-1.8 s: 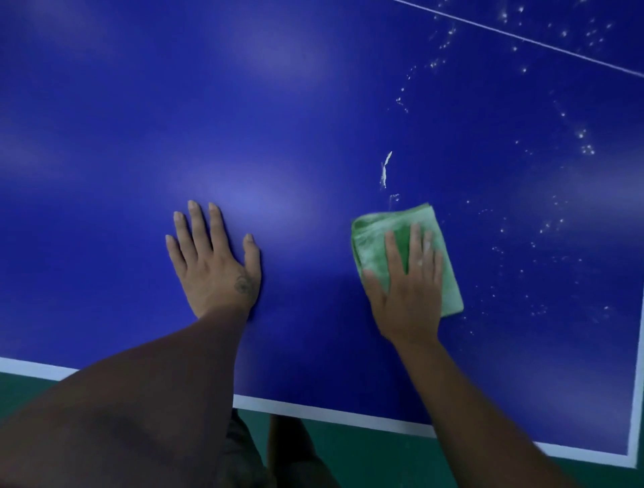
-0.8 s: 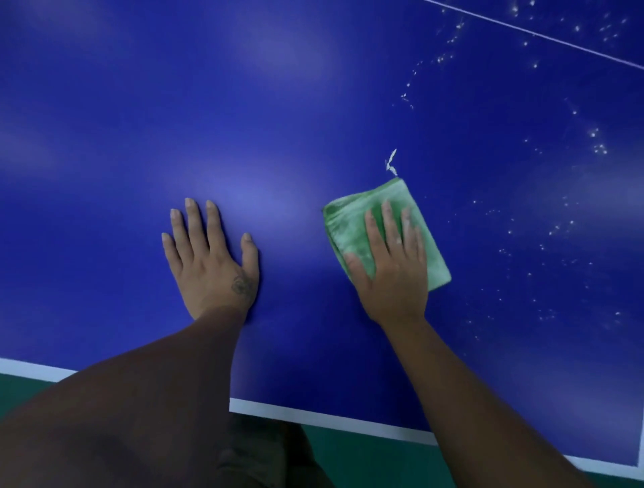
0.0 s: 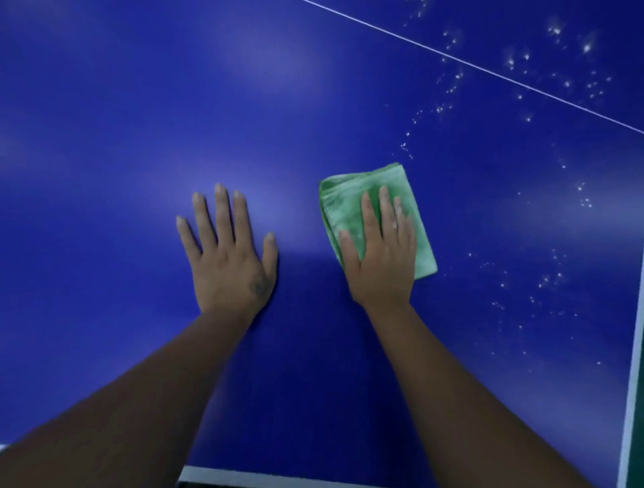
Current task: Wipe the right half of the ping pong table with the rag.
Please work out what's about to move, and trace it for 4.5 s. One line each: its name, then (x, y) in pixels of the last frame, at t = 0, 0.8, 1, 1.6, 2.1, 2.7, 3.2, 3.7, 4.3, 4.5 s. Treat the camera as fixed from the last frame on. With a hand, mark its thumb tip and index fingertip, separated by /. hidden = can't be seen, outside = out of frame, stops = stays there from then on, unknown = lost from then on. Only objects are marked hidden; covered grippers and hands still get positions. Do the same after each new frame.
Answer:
folded green rag: (377, 226) (363, 181) (369, 202) (376, 135) (379, 124) (476, 106) (357, 143) (455, 150) (457, 165) (455, 168)
left hand: (264, 234)/(226, 195) (287, 162)/(256, 126) (287, 163)/(256, 127) (287, 163)/(256, 125) (289, 162)/(257, 124) (288, 163)/(255, 126) (287, 165)/(257, 126) (287, 165)/(256, 127) (287, 165)/(256, 126) (291, 164)/(261, 126)
right hand: (351, 227)/(377, 196) (345, 186)/(363, 147) (355, 211)/(374, 170) (361, 134)/(379, 98) (363, 114)/(390, 88) (464, 93)/(493, 76) (334, 141)/(358, 107) (441, 136)/(475, 122) (440, 161)/(467, 138) (439, 160)/(471, 142)

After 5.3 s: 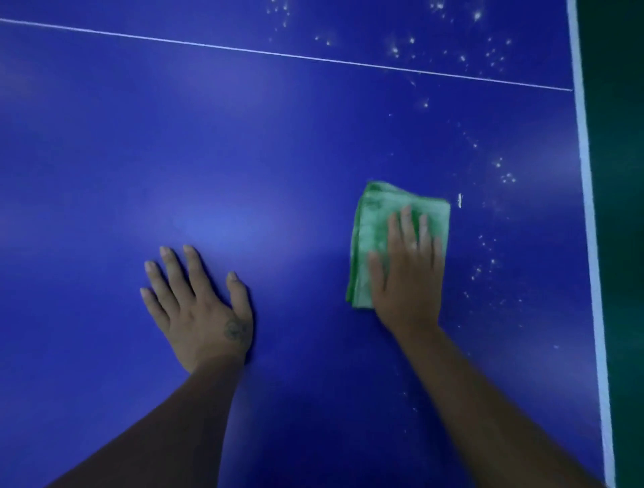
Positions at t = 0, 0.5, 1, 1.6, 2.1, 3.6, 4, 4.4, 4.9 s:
folded green rag: (399, 250) (355, 231) (344, 291) (371, 302) outside (421, 376) (475, 439) (449, 302) (514, 439)
left hand: (226, 275)/(178, 252) (224, 277)/(176, 255) (224, 277)/(178, 254) (228, 291)/(180, 263) (253, 392)/(218, 354) (260, 393)/(224, 357) (347, 383)/(299, 376) stops
right hand: (377, 247)/(401, 214) (334, 239)/(340, 199) (322, 298)/(337, 255) (354, 296)/(384, 258) (359, 486)/(375, 439) (404, 377)/(413, 330) (457, 446)/(446, 398) (433, 307)/(438, 262) (495, 443)/(488, 394)

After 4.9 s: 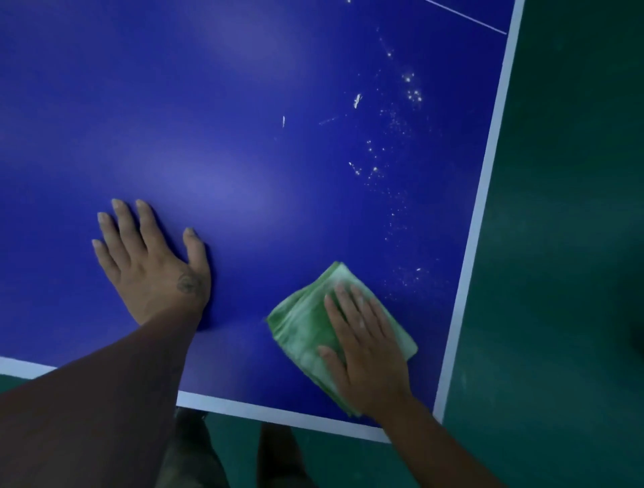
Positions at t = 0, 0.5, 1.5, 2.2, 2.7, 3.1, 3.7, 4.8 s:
folded green rag: (342, 337) (357, 303) (275, 333) (377, 309) (235, 163) (338, 167) (326, 218) (420, 249)
right hand: (322, 338)/(331, 292) (338, 303)/(352, 260) (253, 333)/(278, 290) (360, 301)/(388, 268) (208, 156)/(240, 115) (317, 154)/(350, 123) (306, 211)/(332, 173) (403, 243)/(427, 207)

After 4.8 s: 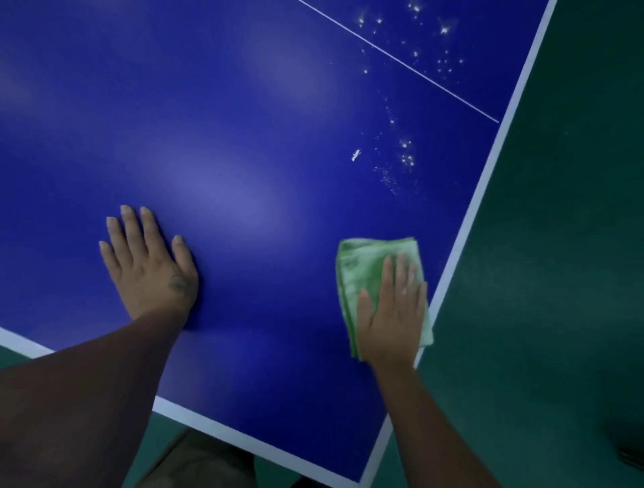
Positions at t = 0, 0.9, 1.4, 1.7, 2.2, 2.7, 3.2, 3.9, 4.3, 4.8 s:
folded green rag: (384, 297) (387, 229) (370, 243) (330, 185) (434, 220) (387, 212) (441, 220) (346, 123) (364, 151) (300, 81)
left hand: (175, 239)/(132, 214) (285, 253)/(236, 233) (281, 252)/(233, 233) (280, 253)/(234, 234) (281, 252)/(235, 233) (281, 252)/(236, 232) (294, 200)/(245, 197) (293, 186)/(244, 180) stops
right hand: (370, 289)/(398, 260) (371, 232)/(378, 193) (352, 247)/(358, 207) (311, 186)/(321, 149) (419, 222)/(430, 187) (374, 217)/(378, 179) (427, 226)/(427, 189) (333, 128)/(342, 88) (363, 171)/(356, 123) (281, 86)/(293, 40)

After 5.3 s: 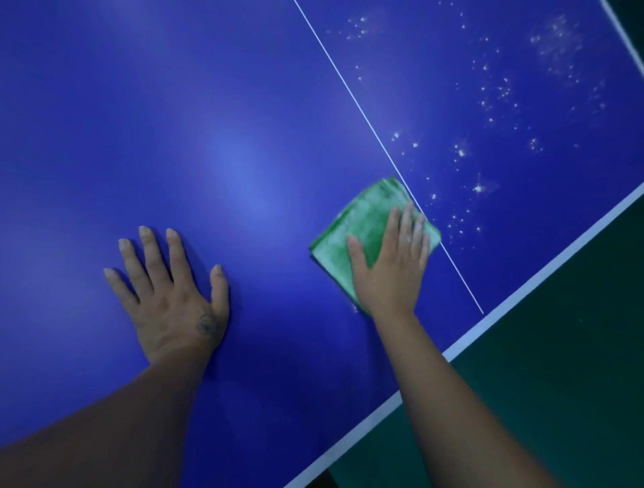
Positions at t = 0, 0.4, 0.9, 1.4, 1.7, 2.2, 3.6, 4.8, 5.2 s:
folded green rag: (375, 247) (366, 214) (352, 301) (357, 300) (374, 259) (406, 337) (421, 318) (496, 179) (498, 257)
left hand: (210, 269)/(160, 235) (210, 269)/(159, 235) (212, 268)/(160, 234) (211, 267)/(159, 235) (212, 267)/(160, 235) (212, 268)/(160, 236) (211, 267)/(160, 236) (360, 232)/(319, 207) (357, 231)/(320, 206)
right hand: (355, 236)/(402, 211) (346, 197)/(399, 184) (331, 308)/(365, 265) (335, 303)/(372, 264) (354, 256)/(391, 220) (387, 327)/(432, 305) (399, 309)/(420, 269) (482, 193)/(461, 158) (484, 281)/(461, 242)

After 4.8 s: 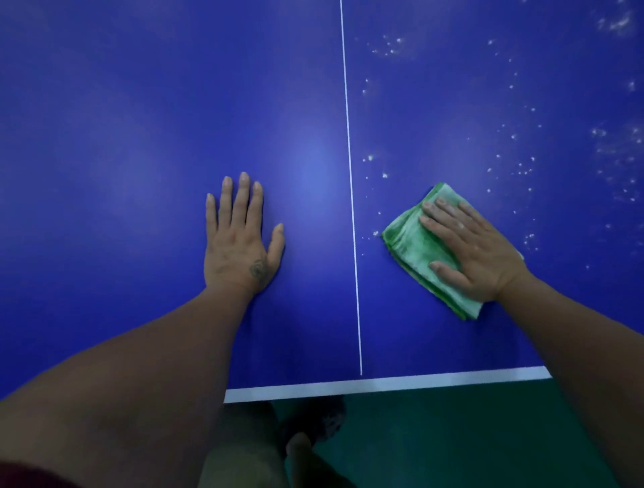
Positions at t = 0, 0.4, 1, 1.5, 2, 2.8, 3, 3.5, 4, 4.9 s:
folded green rag: (453, 251) (407, 328) (399, 216) (401, 212) (450, 281) (460, 221) (458, 248) (378, 150) (363, 192) (449, 231)
left hand: (276, 225)/(250, 183) (274, 222)/(250, 182) (273, 220)/(247, 180) (274, 221)/(249, 180) (279, 222)/(252, 184) (355, 268)/(321, 246) (352, 270)/(320, 247) stops
right hand: (432, 257)/(427, 211) (381, 345)/(377, 291) (381, 226)/(368, 182) (377, 220)/(376, 173) (425, 292)/(417, 246) (436, 227)/(436, 182) (431, 254)/(431, 208) (355, 159)/(348, 114) (339, 204)/(331, 159) (427, 239)/(425, 192)

